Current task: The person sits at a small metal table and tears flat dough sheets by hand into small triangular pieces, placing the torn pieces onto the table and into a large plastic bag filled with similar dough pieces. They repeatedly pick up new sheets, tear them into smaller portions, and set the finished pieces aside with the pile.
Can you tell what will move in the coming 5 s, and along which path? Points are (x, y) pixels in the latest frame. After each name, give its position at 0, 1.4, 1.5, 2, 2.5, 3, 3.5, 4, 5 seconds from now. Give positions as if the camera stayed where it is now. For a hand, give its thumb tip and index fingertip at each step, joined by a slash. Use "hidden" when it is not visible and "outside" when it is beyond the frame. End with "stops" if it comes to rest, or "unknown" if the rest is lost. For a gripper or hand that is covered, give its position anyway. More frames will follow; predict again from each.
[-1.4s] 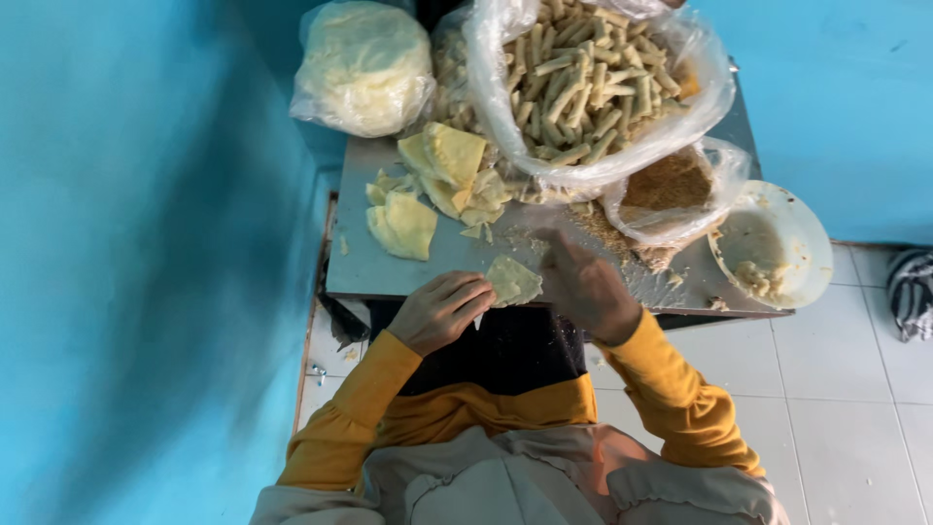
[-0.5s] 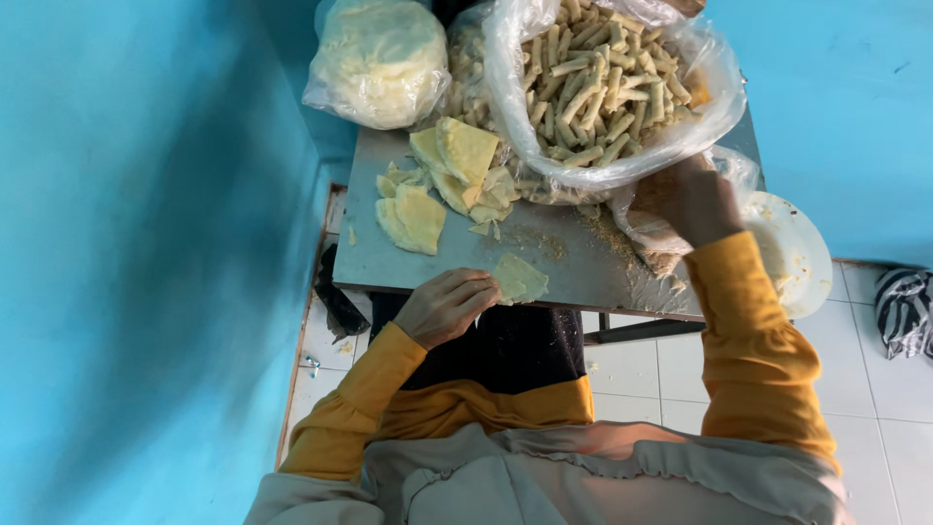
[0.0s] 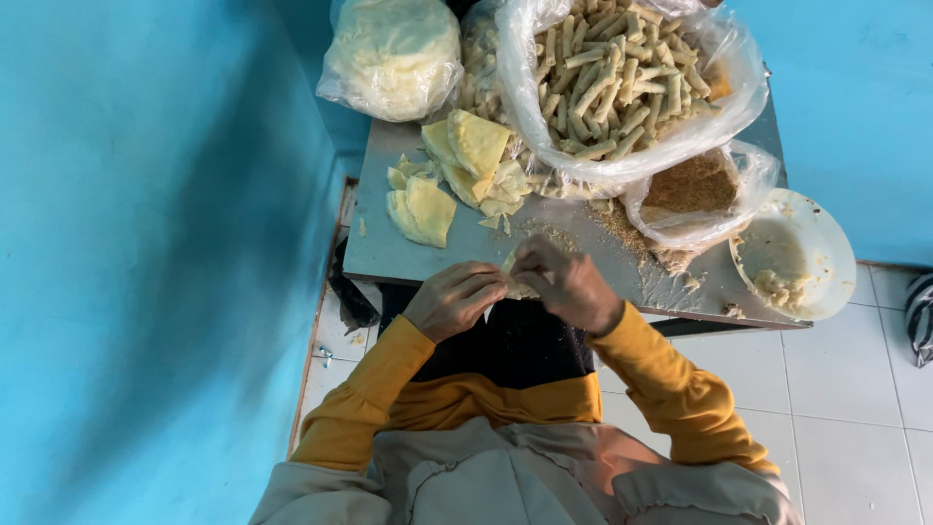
thin triangular dough wrapper: (515, 277) (520, 268) (520, 268) (521, 272) (519, 270) (520, 271) (514, 260) (517, 268) (512, 255)
left hand: (499, 294)/(499, 288) (504, 302)/(512, 279) (507, 303)/(514, 279) (503, 302)/(508, 289) (509, 295)/(517, 284) (511, 282)/(515, 276) (521, 279)/(511, 275) (512, 283)/(510, 271) (497, 276)/(497, 265)
right hand: (521, 274)/(524, 264) (548, 275)/(533, 234) (546, 275)/(536, 237) (547, 281)/(540, 249) (539, 298)/(528, 254) (526, 270)/(509, 229) (521, 266)/(508, 225) (536, 274)/(528, 236) (531, 271)/(520, 229)

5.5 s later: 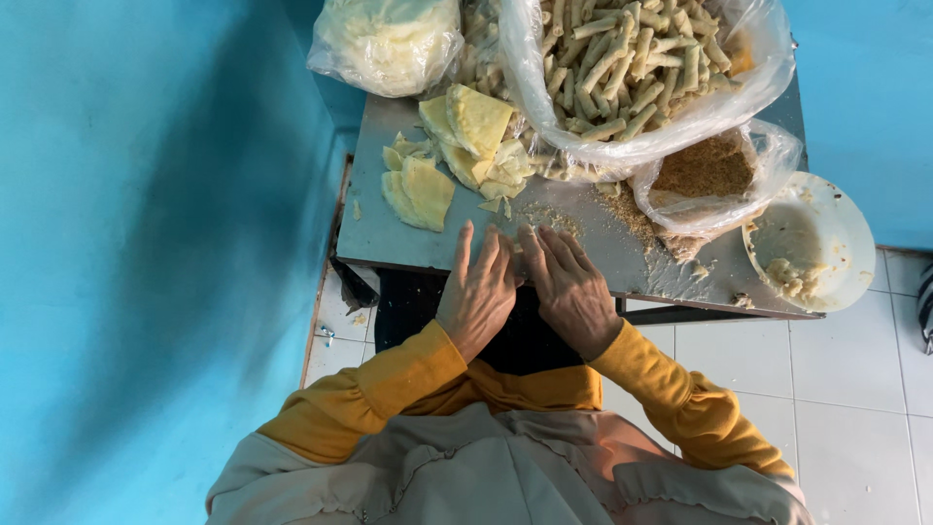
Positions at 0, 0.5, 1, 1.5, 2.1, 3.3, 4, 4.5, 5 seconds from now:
thin triangular dough wrapper: (515, 248) (505, 231) hidden hidden hidden hidden hidden hidden hidden
thin triangular dough wrapper: hidden hidden hidden (412, 177) (508, 236) (527, 242) (515, 238) stops
left hand: (513, 277)/(497, 253) (467, 222)/(445, 173) (406, 192)/(405, 161) (401, 193)/(391, 158) (491, 279)/(489, 255) (503, 276)/(507, 260) (496, 274)/(501, 258) (498, 273)/(500, 258) (492, 263)/(494, 248)
right hand: (542, 274)/(527, 228) (556, 248)/(518, 198) (597, 125)/(566, 94) (428, 196)/(419, 148) (548, 254)/(528, 227) (562, 266)/(548, 228) (550, 270)/(511, 242) (706, 171)/(695, 163) (662, 171)/(671, 162)

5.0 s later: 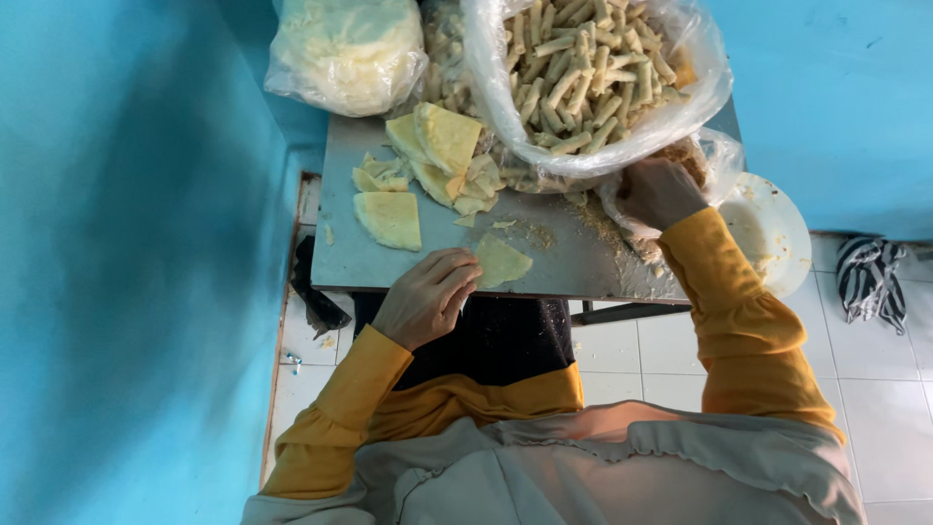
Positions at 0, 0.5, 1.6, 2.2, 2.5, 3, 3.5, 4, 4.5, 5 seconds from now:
thin triangular dough wrapper: (500, 261) (496, 259) (499, 256) (492, 257) (487, 246) (487, 248) (489, 248) (487, 245) (489, 259) (480, 242)
left hand: (475, 286)/(476, 272) (472, 278)/(461, 267) (488, 285)/(491, 267) (477, 278)/(482, 267) (478, 274)/(486, 253) (480, 264)/(481, 254) (471, 273)/(478, 253) (474, 267)/(476, 251) (469, 286)/(470, 261) (474, 253)/(444, 202)
right hand: (618, 187)/(625, 179) (525, 256)/(527, 239) (529, 257)/(515, 234) (509, 280)/(502, 249) (496, 257)/(486, 220) (500, 244)/(494, 223) (511, 256)/(504, 240) (498, 243)/(494, 210) (511, 269)/(500, 240) (520, 259)/(493, 213)

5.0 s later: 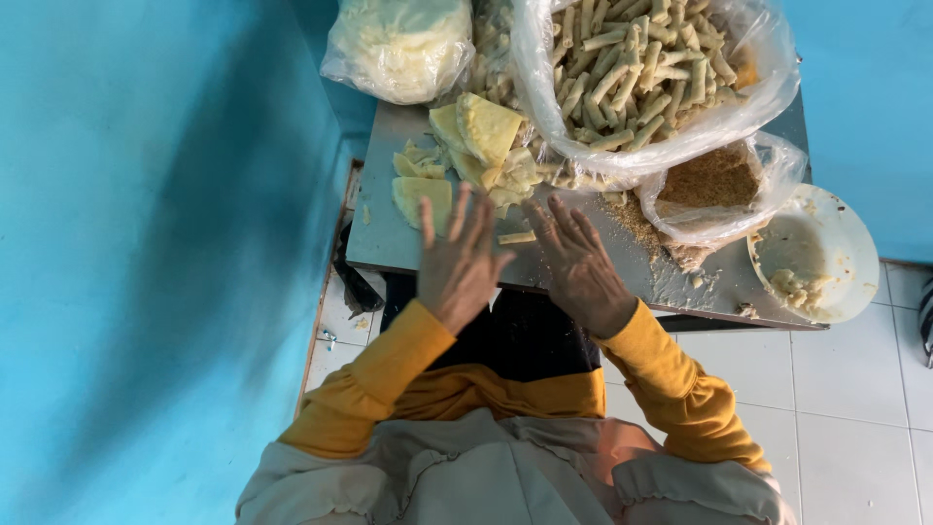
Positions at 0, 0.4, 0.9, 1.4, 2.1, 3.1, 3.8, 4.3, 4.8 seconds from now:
thin triangular dough wrapper: hidden hidden (416, 188) (501, 181) (532, 256) stops
left hand: (509, 248)/(484, 196) (406, 205)/(401, 169) (409, 209)/(396, 171) (409, 206)/(410, 178) (511, 296)/(509, 261) (507, 289)/(509, 268) (499, 285)/(519, 274) stops
right hand: (555, 257)/(531, 210) (646, 134)/(629, 77) (433, 203)/(425, 166) (528, 177)/(525, 150) (563, 270)/(555, 243) (719, 322)/(697, 277) (648, 283)/(617, 267) (554, 251)/(523, 221) (556, 266)/(525, 251)

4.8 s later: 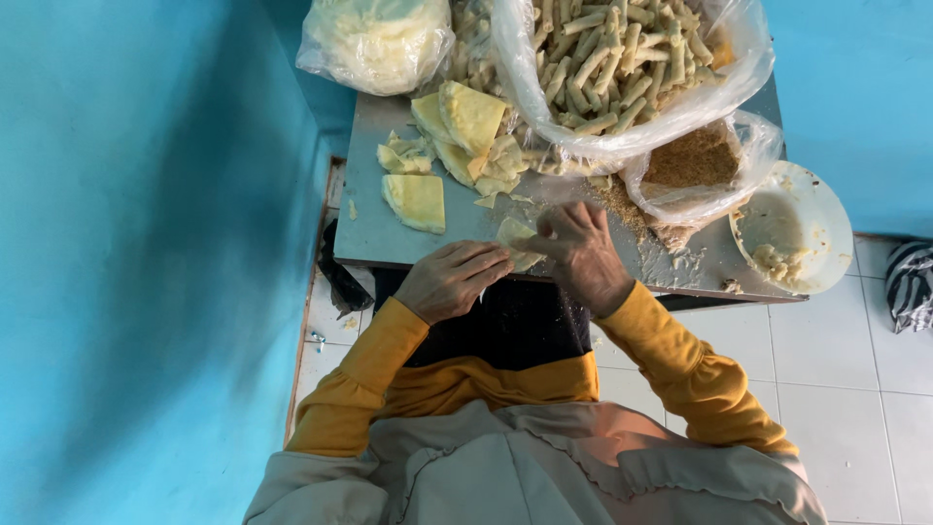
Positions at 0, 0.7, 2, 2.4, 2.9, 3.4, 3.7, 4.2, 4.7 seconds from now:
thin triangular dough wrapper: (519, 244) (522, 245) (511, 245) (512, 246) (521, 240) (519, 241) (518, 245) (518, 243) (508, 226)
left hand: (488, 276)/(507, 263) (489, 274)/(502, 264) (494, 259)/(478, 249) (490, 254)/(480, 253) (497, 249)/(495, 243) (512, 268)/(514, 250) (497, 262)/(508, 240) (511, 268)/(508, 259) (494, 247)/(501, 235)
right hand: (547, 253)/(516, 240) (614, 231)/(580, 226) (526, 243)/(528, 234) (545, 251)/(526, 239) (553, 236)/(548, 219) (545, 240)/(531, 218) (530, 264)/(524, 233) (526, 242)/(523, 215) (512, 237)/(504, 202)

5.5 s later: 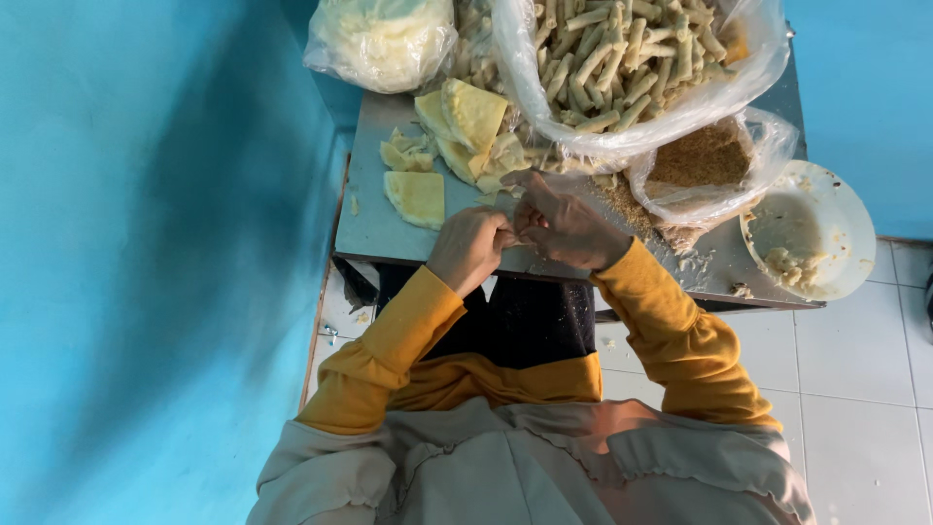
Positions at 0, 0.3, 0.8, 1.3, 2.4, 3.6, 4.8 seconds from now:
thin triangular dough wrapper: hidden hidden hidden hidden (418, 189) (507, 197) (515, 241)
left hand: (508, 234)/(507, 230) (502, 252)/(510, 228) (501, 251)/(506, 233) (514, 260)/(495, 236) (398, 193)/(392, 160) (453, 206)/(450, 191) (509, 238)/(505, 230)
right hand: (527, 231)/(516, 193) (535, 241)/(526, 210) (528, 229)/(520, 207) (542, 253)/(523, 214) (445, 206)/(436, 161) (527, 200)/(530, 163) (531, 244)/(547, 207)

